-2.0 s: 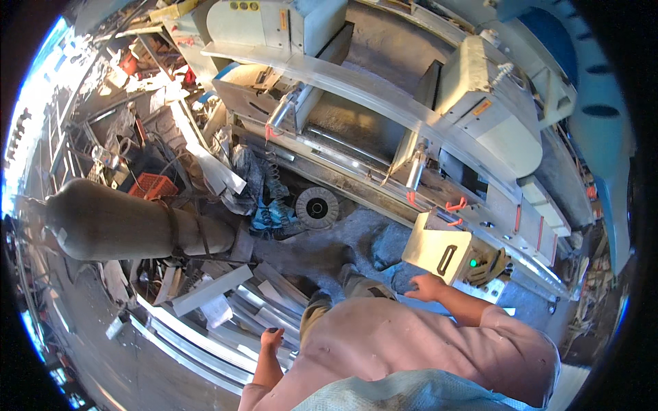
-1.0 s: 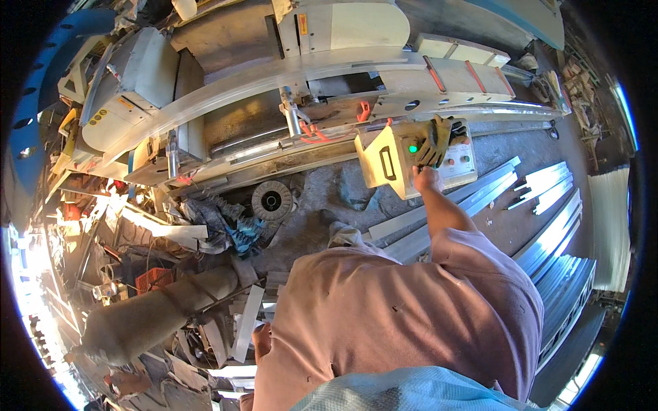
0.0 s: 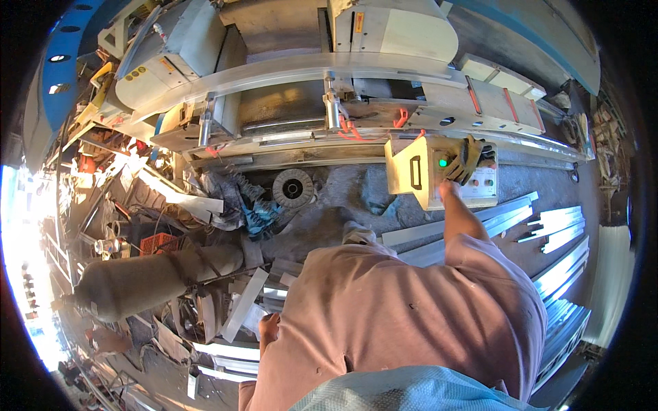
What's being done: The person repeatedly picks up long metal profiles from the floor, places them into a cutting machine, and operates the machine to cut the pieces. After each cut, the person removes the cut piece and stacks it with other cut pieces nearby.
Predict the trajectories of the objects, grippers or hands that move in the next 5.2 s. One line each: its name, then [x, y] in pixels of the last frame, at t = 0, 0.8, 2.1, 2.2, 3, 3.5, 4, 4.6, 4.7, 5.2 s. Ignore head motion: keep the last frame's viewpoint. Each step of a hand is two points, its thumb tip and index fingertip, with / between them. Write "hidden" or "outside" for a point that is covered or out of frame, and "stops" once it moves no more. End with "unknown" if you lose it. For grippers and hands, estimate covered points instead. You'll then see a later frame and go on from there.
long silver metal profile: [288, 70] [288, 70] [289, 83] [288, 86] [275, 84] [281, 77] [272, 75] [264, 80] [263, 81] [257, 86]
left hand: [276, 313]/[278, 316] [285, 244]/[274, 240] [297, 105]/[283, 79] [300, 110]/[280, 83] [276, 91]/[264, 78] [271, 101]/[267, 73] [259, 105]/[260, 75] [260, 104]/[264, 78] stops
right hand: [445, 177]/[445, 187] [425, 210]/[426, 223] [433, 259]/[426, 274] [431, 261]/[425, 275] [421, 284]/[412, 295] [439, 229]/[438, 242] [467, 182]/[479, 186] [469, 186]/[476, 188] [470, 185]/[478, 189] [477, 188]/[481, 190]

